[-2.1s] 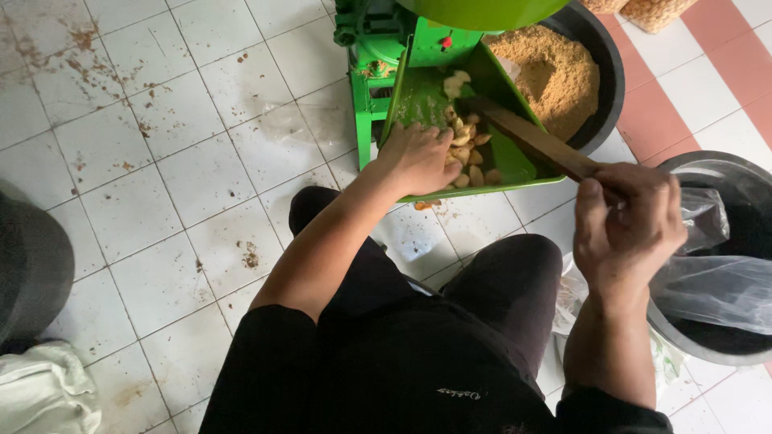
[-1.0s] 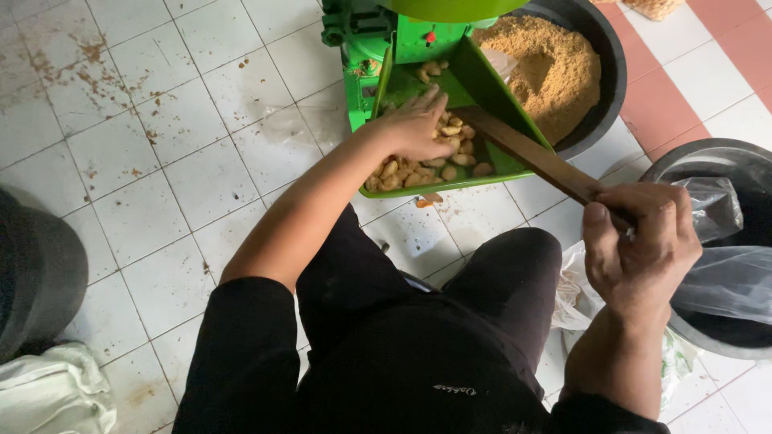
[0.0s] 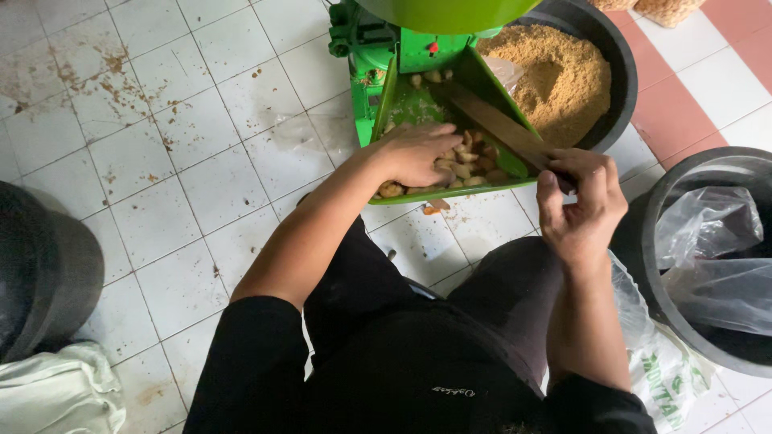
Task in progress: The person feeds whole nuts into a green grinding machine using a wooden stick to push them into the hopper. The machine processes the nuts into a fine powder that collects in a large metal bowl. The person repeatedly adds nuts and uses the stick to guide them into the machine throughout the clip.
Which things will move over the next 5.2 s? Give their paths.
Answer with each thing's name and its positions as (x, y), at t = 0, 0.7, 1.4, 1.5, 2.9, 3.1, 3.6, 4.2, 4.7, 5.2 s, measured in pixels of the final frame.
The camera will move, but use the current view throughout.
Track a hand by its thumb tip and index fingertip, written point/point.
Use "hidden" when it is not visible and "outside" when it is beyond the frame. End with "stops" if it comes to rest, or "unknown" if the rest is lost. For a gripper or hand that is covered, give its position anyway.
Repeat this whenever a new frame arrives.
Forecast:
flat wooden stick: (507, 130) (494, 131) (470, 133) (463, 129) (489, 134) (516, 149) (488, 151) (457, 129) (526, 142) (484, 125)
right hand: (555, 172)/(564, 172) (525, 176)/(537, 167) (492, 178)/(505, 165) (481, 181)/(492, 166) (509, 177)/(526, 168) (554, 194)/(570, 191) (524, 195)/(536, 187) (473, 176)/(480, 156) (574, 186)/(585, 188) (498, 174)/(505, 152)

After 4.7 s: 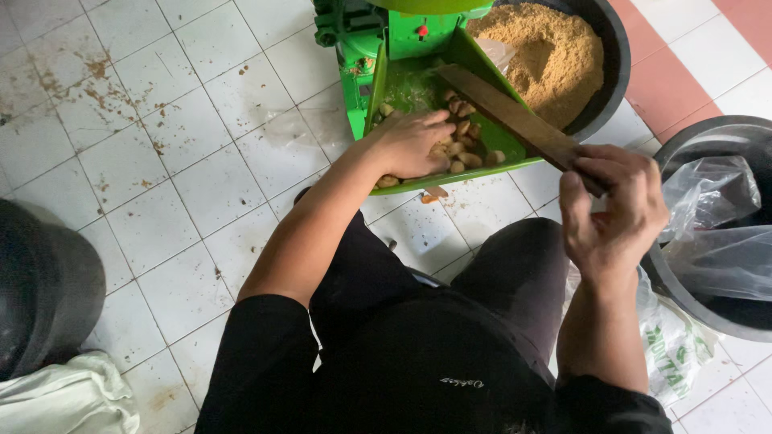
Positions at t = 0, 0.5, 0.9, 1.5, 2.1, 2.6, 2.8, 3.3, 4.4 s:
flat wooden stick: (521, 125) (477, 111) (475, 114) (480, 116) (528, 156) (544, 176) (545, 178) (547, 181) (553, 193)
right hand: (572, 168)/(583, 169) (495, 160)/(500, 137) (481, 161)/(484, 134) (498, 169)/(500, 142) (555, 217)/(553, 186) (581, 253)/(580, 212) (581, 254)/(580, 213) (584, 257)/(580, 218) (590, 268)/(587, 232)

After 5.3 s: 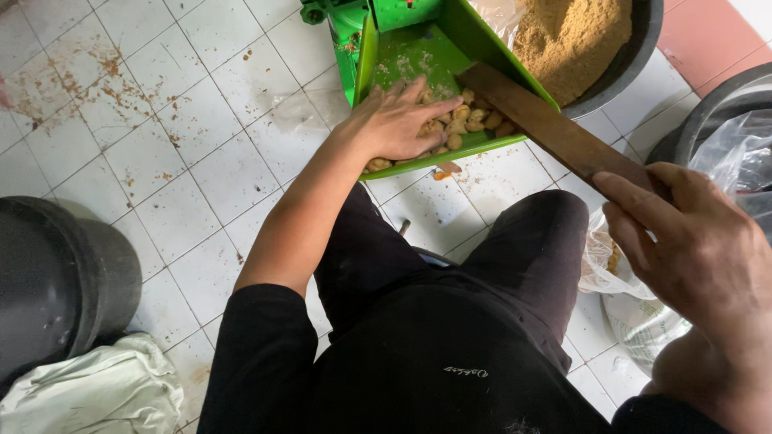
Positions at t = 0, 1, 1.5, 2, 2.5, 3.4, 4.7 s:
flat wooden stick: (567, 140) (472, 96) (462, 89) (477, 100) (545, 118) (457, 81) (642, 169)
left hand: (445, 137)/(458, 100) (441, 141)/(454, 105) (445, 145)/(455, 106) (444, 144)/(457, 106) (444, 143)/(455, 108) (447, 150)/(457, 111) (441, 112)/(439, 71)
right hand: (607, 208)/(610, 179) (514, 151)/(509, 124) (487, 144)/(483, 117) (513, 164)/(508, 136) (588, 183)/(594, 156) (479, 132)/(475, 107) (695, 317)/(716, 255)

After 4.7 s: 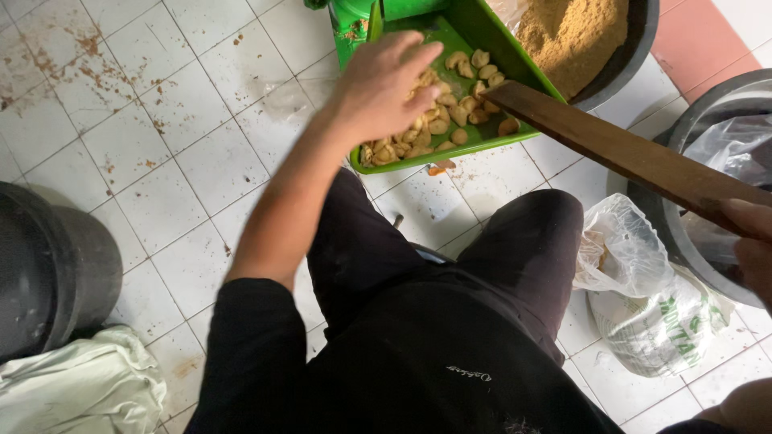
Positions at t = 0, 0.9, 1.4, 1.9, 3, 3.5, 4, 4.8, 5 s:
flat wooden stick: (639, 159) (647, 158) (617, 161) (477, 39) (98, 224) (112, 215) (108, 190) (199, 74) (313, 65)
pile of whole nuts: (437, 111) (437, 111) (437, 111) (437, 111) (423, 67) (434, 64) (425, 64) (419, 53) (419, 53)
left hand: (443, 98)/(442, 54) (367, 152)/(362, 158) (374, 48)/(375, 46) (443, 81)/(456, 65) (95, 241)/(94, 221) (123, 230)/(132, 214) (131, 208)/(139, 189) (220, 134)/(214, 121) (311, 134)/(304, 120)
right hand: (687, 303)/(708, 244) (685, 269)/(710, 232) (675, 230)/(698, 201) unknown

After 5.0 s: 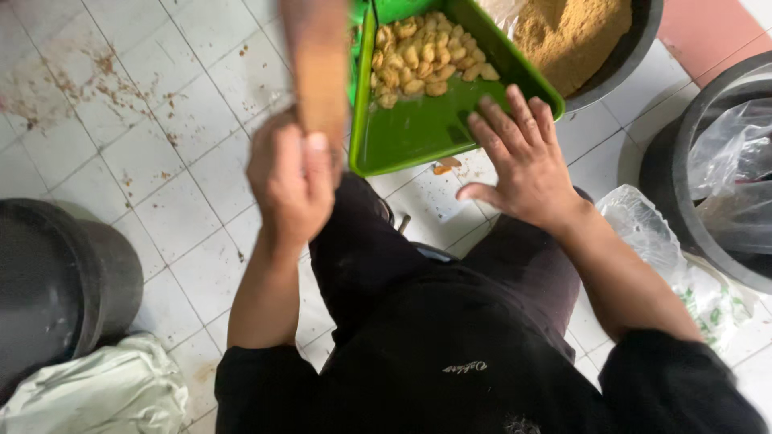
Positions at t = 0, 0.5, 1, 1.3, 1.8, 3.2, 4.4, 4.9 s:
flat wooden stick: (320, 66) (686, 193) (621, 92) (584, 36) (517, 63) (466, 75) (473, 80) (511, 55)
pile of whole nuts: (426, 55) (426, 55) (427, 63) (430, 73) (432, 106) (442, 73) (444, 76) (441, 70)
left hand: (318, 135)/(311, 121) (574, 155)/(572, 145) (438, 83)/(450, 63) (442, 123)/(456, 100) (419, 80)/(415, 68) (427, 115)/(416, 118) (428, 108)/(420, 94) (425, 106)/(417, 89)
right hand: (459, 186)/(491, 99) outside unknown

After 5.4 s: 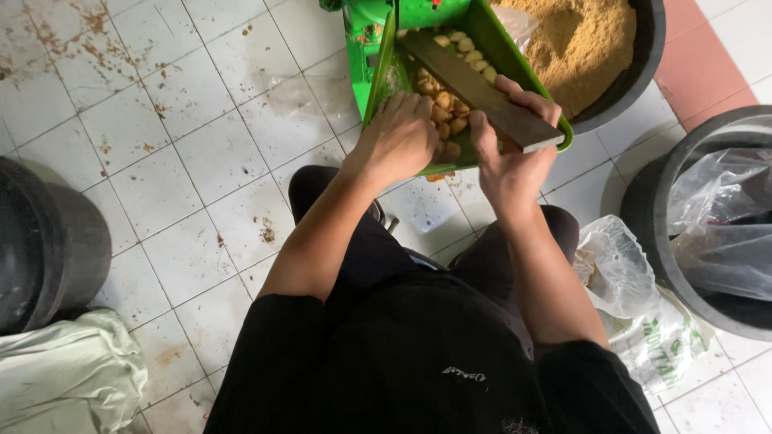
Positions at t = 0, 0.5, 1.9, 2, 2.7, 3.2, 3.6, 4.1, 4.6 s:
flat wooden stick: (478, 92) (476, 97) (550, 102) (565, 97) (562, 130) (459, 99) (524, 135) (490, 108) (489, 104)
pile of whole nuts: (449, 96) (444, 96) (444, 90) (452, 102) (465, 134) (461, 127) stops
left hand: (429, 132)/(423, 117) (435, 134)/(424, 117) (426, 124)/(422, 95) (428, 104)/(431, 73) (446, 130)/(457, 107) (443, 144)/(449, 129) (443, 139)/(451, 115) (441, 142)/(446, 110) (443, 147)/(448, 112)
right hand: (483, 121)/(521, 100) (478, 120)/(518, 97) (573, 120)/(675, 113) (598, 119)/(732, 120) (584, 159)/(638, 161) (478, 165)/(498, 146) (567, 203)/(594, 198) (521, 168)/(543, 158) (509, 163)/(525, 152)

